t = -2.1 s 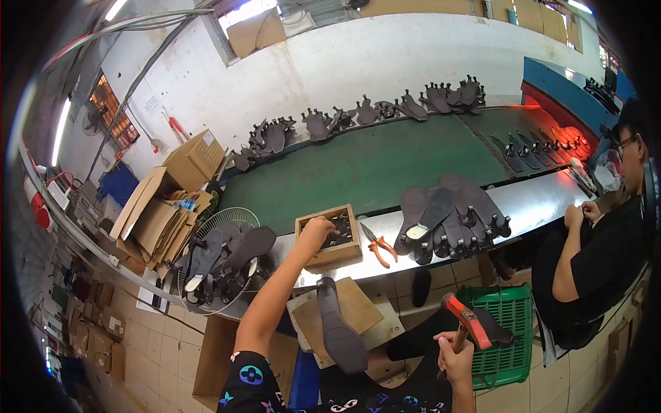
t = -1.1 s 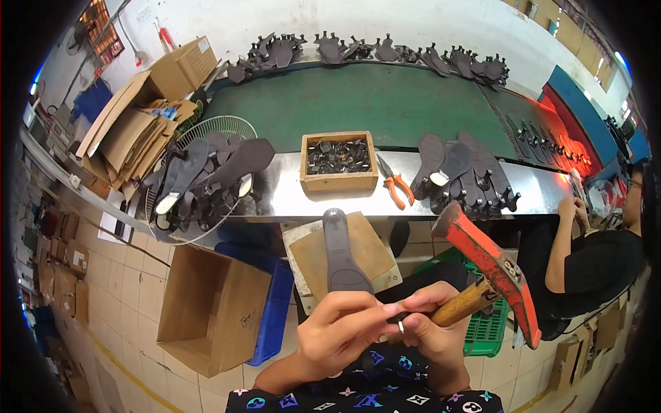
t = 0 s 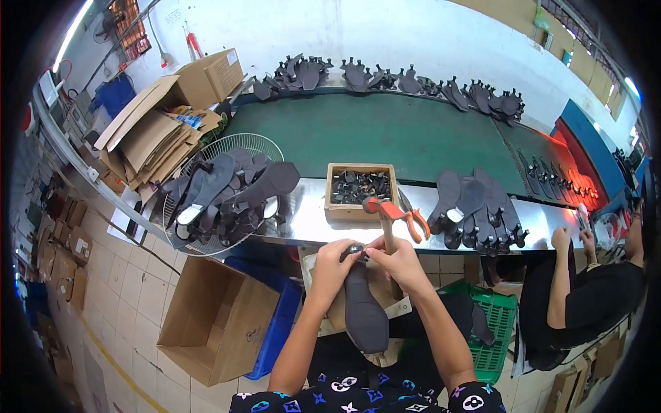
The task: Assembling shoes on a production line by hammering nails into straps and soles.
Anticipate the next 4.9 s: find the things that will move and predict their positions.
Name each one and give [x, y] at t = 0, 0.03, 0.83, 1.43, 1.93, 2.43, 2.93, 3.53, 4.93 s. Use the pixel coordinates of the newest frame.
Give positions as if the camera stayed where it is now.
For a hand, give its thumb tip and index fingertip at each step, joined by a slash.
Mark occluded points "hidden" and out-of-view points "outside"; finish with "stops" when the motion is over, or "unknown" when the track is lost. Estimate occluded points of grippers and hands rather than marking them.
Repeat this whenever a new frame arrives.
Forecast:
red-headed hammer with wooden handle: [385, 215] [385, 215] [357, 284] [360, 302] [355, 282] [425, 258] [430, 263] [383, 264] [378, 267]
black heeled shoe sole: [362, 305] [364, 305] [368, 322] [369, 324] [366, 322] [364, 310] [368, 311] [370, 310] [360, 317]
small black heel tip with pin: [357, 251] [357, 251] [346, 265] [346, 264] [350, 260] [354, 257] [350, 261] [350, 264] [354, 259]
left hand: [360, 254]/[356, 245] [360, 256]/[355, 246] [362, 267]/[355, 255] [361, 270]/[361, 252] [360, 273]/[361, 255] [357, 266]/[358, 250] [353, 273]/[356, 257] [351, 272]/[350, 257] [357, 286]/[348, 250]
right hand: [369, 252]/[369, 251] [367, 251]/[368, 250] [361, 270]/[363, 265] [369, 278]/[367, 273] [373, 279]/[368, 268] [399, 279]/[397, 275] [408, 285]/[404, 284] [388, 300]/[391, 266] [380, 298]/[382, 275]

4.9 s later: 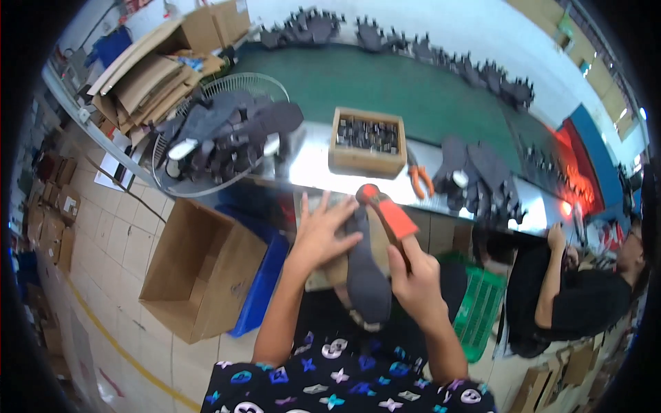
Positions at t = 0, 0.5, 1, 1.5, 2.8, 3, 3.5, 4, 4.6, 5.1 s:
red-headed hammer with wooden handle: [390, 217] [360, 244] [360, 248] [360, 248] [360, 248] [360, 248] [360, 247] [360, 245] [364, 246] [482, 241]
black heeled shoe sole: [365, 271] [369, 378] [371, 406] [379, 396] [484, 308] [476, 315] stops
black heeled shoe sole: hidden hidden hidden hidden hidden hidden [578, 229] [314, 236] [331, 208] [374, 260]
small black heel tip with pin: [358, 212] [398, 328] [423, 379] [422, 353] hidden hidden hidden hidden hidden hidden
left hand: [358, 240]/[353, 202] [390, 345]/[394, 345] [407, 386]/[410, 393] [412, 365]/[420, 379] [480, 305]/[477, 263] [450, 295]/[446, 259] [427, 254]/[401, 201] [283, 220]/[292, 204] [315, 199]/[330, 202] [344, 233]/[333, 228]
right hand: [389, 252]/[394, 226] [386, 261]/[373, 243] [425, 384]/[420, 367] [433, 362]/[411, 350] [487, 309]/[488, 312] [501, 252]/[503, 248] [451, 247]/[433, 251] [374, 273]/[390, 225] [366, 274]/[379, 249] [451, 257]/[442, 258]

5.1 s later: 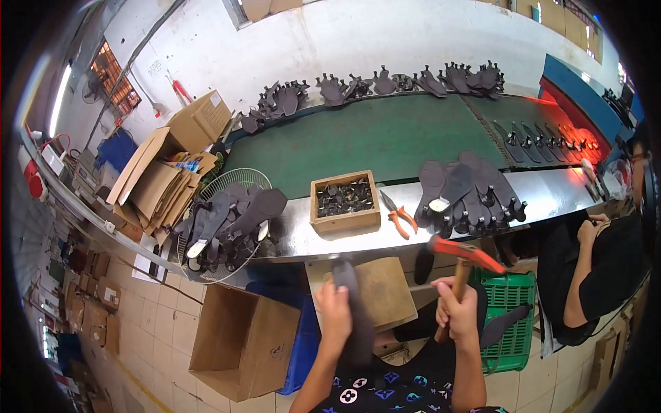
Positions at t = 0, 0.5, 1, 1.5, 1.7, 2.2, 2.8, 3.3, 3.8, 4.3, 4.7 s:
red-headed hammer with wooden handle: [464, 261] [509, 306] [464, 264] [450, 293] [451, 302] [429, 285] [415, 279] [409, 269] [398, 288] [424, 281] [400, 235]
black heeled shoe sole: [353, 310] [358, 288] [358, 288] [358, 288] [358, 288] [358, 288] [358, 288] [358, 288] [358, 288] [358, 288] [364, 311]
small black heel tip with pin: hidden hidden [341, 196] [382, 320] [386, 336] [389, 331] [383, 323] [384, 320] [385, 318] [387, 315] [376, 266]
left hand: [342, 289]/[335, 286] [342, 204]/[340, 200] [339, 196]/[336, 191] [372, 328]/[382, 328] [382, 337]/[385, 337] [386, 336]/[386, 327] [376, 327]/[377, 313] [372, 295]/[368, 283] [377, 318]/[390, 300] [379, 331]/[386, 320] [358, 264]/[348, 255]
right hand: [440, 285]/[434, 288] [484, 310]/[474, 316] [437, 275]/[431, 265] [393, 320]/[385, 309] [393, 339]/[388, 316] [389, 331]/[389, 320] [387, 321]/[382, 316] [386, 294]/[387, 283] [385, 322]/[383, 287] [390, 317]/[389, 304] [382, 273]/[380, 267]

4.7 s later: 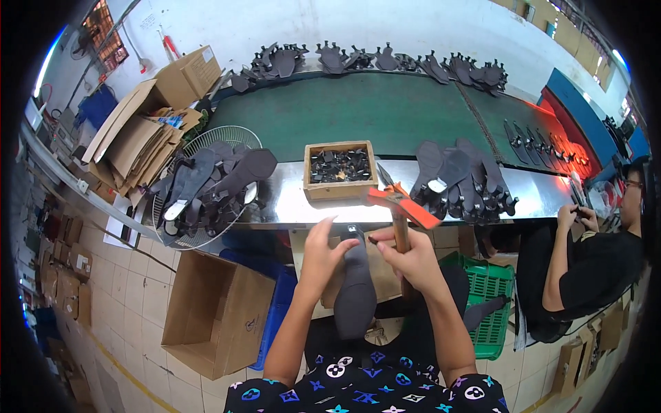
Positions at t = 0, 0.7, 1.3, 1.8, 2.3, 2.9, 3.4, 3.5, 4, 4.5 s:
red-headed hammer with wooden handle: [401, 210] [343, 251] [368, 250] [469, 278] [373, 258] [351, 276] stops
black heeled shoe sole: [355, 287] [357, 302] [356, 301] [358, 298] [356, 297] [367, 397] outside stops
small black heel tip with pin: [372, 240] [359, 244] [349, 248] [354, 246] [351, 243] [391, 350] [416, 412] [417, 409] outside hidden
left hand: [350, 236]/[339, 226] [349, 256]/[347, 240] [352, 257]/[356, 241] [359, 272]/[322, 221] [354, 266]/[338, 224] [387, 368]/[397, 368] outside outside outside [391, 412]/[387, 407]
right hand: [378, 248]/[374, 241] [364, 257]/[355, 245] [375, 281]/[376, 246] [428, 309]/[426, 286] [380, 287]/[379, 253] [382, 308]/[370, 289] outside/[409, 397] outside/[410, 395] outside/[411, 400] [408, 403]/[393, 380]

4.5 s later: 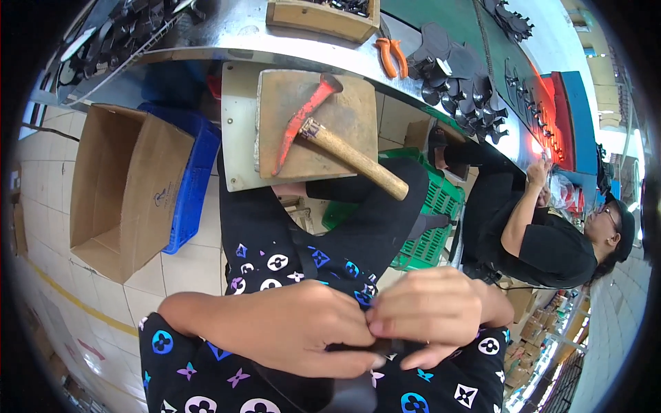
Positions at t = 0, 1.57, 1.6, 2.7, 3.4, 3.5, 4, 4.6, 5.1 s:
red-headed hammer with wooden handle: [313, 130] [313, 130] [313, 130] [313, 130] [300, 135] [335, 168] [433, 246] [456, 109] [391, 59]
black heeled shoe sole: [336, 390] [418, 225] [439, 223] hidden [433, 224] stops
black heeled shoe sole: hidden hidden hidden [190, 90] outside stops
black heeled shoe sole: hidden hidden hidden [507, 84] [290, 203] [318, 185] [319, 152] [319, 152] [308, 154]
small black heel tip with pin: hidden hidden hidden hidden hidden hidden hidden [399, 57] [339, 99]
left hand: [371, 372]/[359, 357] [445, 238]/[469, 183] [461, 231]/[484, 166] unknown
right hand: [398, 361]/[377, 324] [421, 270]/[418, 235] [431, 253]/[433, 230] [489, 97]/[496, 99] [356, 198]/[373, 160] [388, 222]/[395, 208] [401, 253]/[399, 250] [416, 134]/[421, 103] [347, 110]/[346, 104]

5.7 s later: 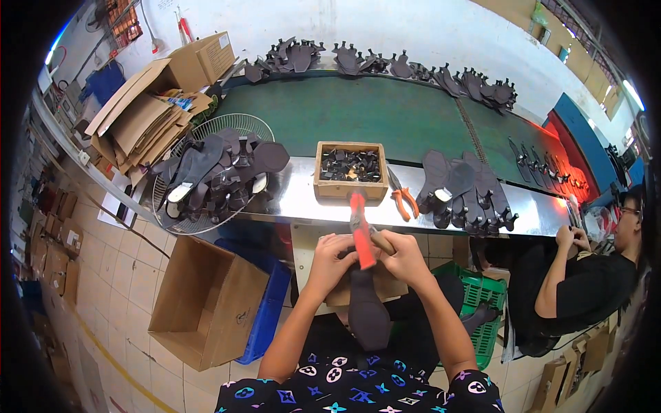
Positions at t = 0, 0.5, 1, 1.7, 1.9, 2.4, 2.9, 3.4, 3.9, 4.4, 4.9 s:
red-headed hammer with wooden handle: [362, 231] [386, 214] [403, 253] [418, 236] [372, 244] [357, 261] [357, 261] [357, 261] [357, 261] [438, 236] [572, 348]
black heeled shoe sole: [366, 301] [363, 300] [364, 302] [362, 304] [369, 357] outside outside outside outside [368, 304] [371, 296]
small black heel tip with pin: [363, 248] [359, 246] [360, 249] [359, 255] [386, 318] [407, 379] [413, 406] outside [406, 372] [352, 263] [361, 247]
left hand: [361, 255]/[359, 242] [360, 257]/[361, 244] [359, 261]/[350, 229] [358, 265]/[361, 248] [380, 334]/[374, 326] [391, 386]/[393, 392] outside outside [389, 386]/[380, 390] [353, 270]/[356, 253] [359, 266]/[354, 242]
right hand: [372, 250]/[373, 243] [387, 255]/[390, 237] [401, 303]/[411, 263] [419, 280]/[429, 248] [398, 275]/[399, 247] [407, 386]/[396, 369] [411, 412]/[411, 392] outside/[418, 400] [425, 375]/[389, 340] [427, 293]/[427, 277] [474, 356]/[471, 333]

